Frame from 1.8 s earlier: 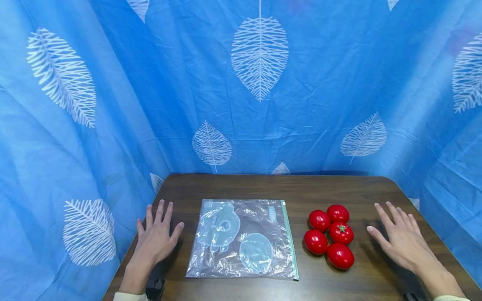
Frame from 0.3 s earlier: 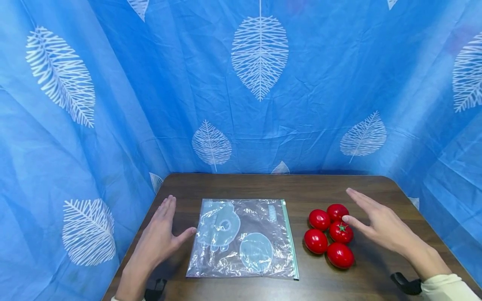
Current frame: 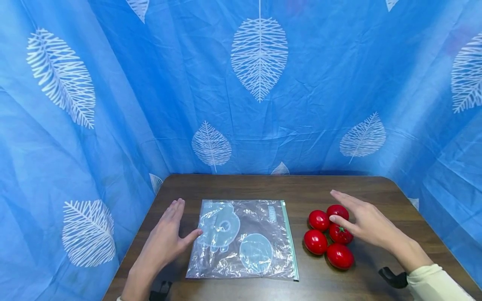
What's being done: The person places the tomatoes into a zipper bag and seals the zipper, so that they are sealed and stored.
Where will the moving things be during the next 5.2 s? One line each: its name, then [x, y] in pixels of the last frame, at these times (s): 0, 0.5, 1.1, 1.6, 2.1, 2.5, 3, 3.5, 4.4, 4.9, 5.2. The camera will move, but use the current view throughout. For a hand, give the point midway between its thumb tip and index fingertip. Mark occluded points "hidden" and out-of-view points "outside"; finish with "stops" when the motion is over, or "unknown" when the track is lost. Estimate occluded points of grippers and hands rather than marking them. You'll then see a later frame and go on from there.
left hand: [192, 217] [212, 224] [233, 235] [238, 243] [235, 249] [232, 249] stops
right hand: [334, 207] [315, 211] [299, 216] [295, 220] [291, 221] [290, 224] [284, 222] [278, 222] [287, 221] [276, 222] [273, 225]

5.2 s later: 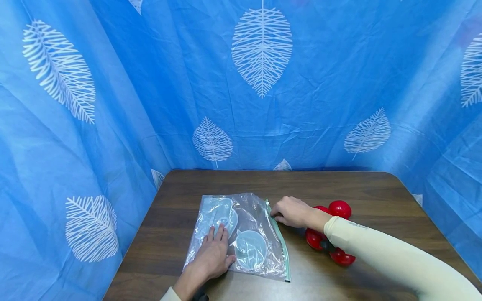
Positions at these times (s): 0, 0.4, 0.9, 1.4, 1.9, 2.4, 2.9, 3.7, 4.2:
clear zipper bag with green seal: [238, 235] [238, 235] [235, 234] [229, 231] [224, 226] stops

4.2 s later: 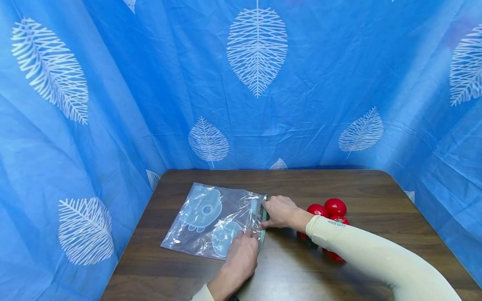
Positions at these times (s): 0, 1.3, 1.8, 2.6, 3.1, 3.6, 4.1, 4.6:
left hand: [255, 250] [250, 233] [250, 228] [250, 232] stops
right hand: [265, 221] [261, 217] [260, 217] [272, 212] [303, 214] [331, 223] [350, 238] [356, 249]

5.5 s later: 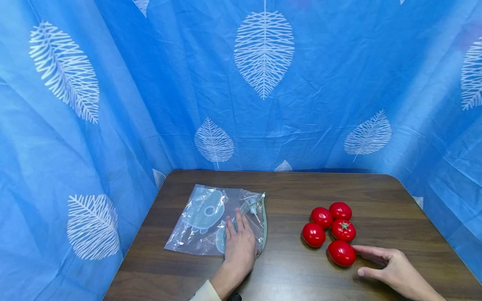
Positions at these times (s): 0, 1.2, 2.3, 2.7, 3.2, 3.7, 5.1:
smooth red tomato: [341, 253] [336, 254] [330, 244] [315, 236] [292, 223] [270, 221] [246, 220]
right hand: [357, 260] [346, 256] [340, 242] [323, 235] [300, 223] [276, 220] [249, 220]

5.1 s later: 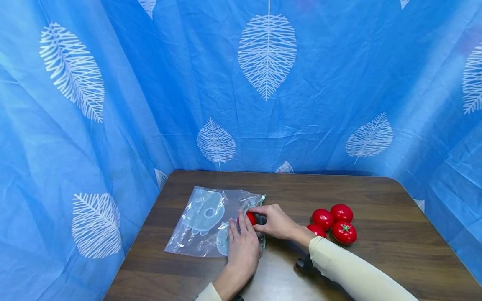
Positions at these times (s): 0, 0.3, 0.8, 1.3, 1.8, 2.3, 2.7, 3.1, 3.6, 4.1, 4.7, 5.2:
smooth red tomato: [248, 221] [244, 221] [241, 219] [237, 218] [235, 217] stops
right hand: [250, 220] [249, 220] [246, 220] [246, 220] [245, 219] [244, 217] [257, 218] [280, 221] [303, 225] [325, 227] [350, 229] [358, 231]

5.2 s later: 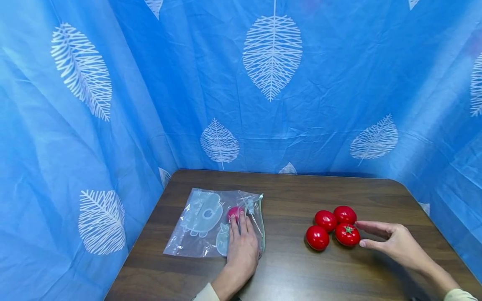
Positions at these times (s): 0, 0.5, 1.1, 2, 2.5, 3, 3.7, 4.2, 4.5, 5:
red tomato with green stem: [347, 235] [347, 235] [347, 234] [347, 233] [350, 235] [343, 231] [311, 227] [292, 226] [286, 225] [275, 224]
right hand: [361, 233] [359, 235] [356, 233] [355, 235] [358, 235] [351, 231] [318, 227] [299, 226] [292, 224] [281, 222]

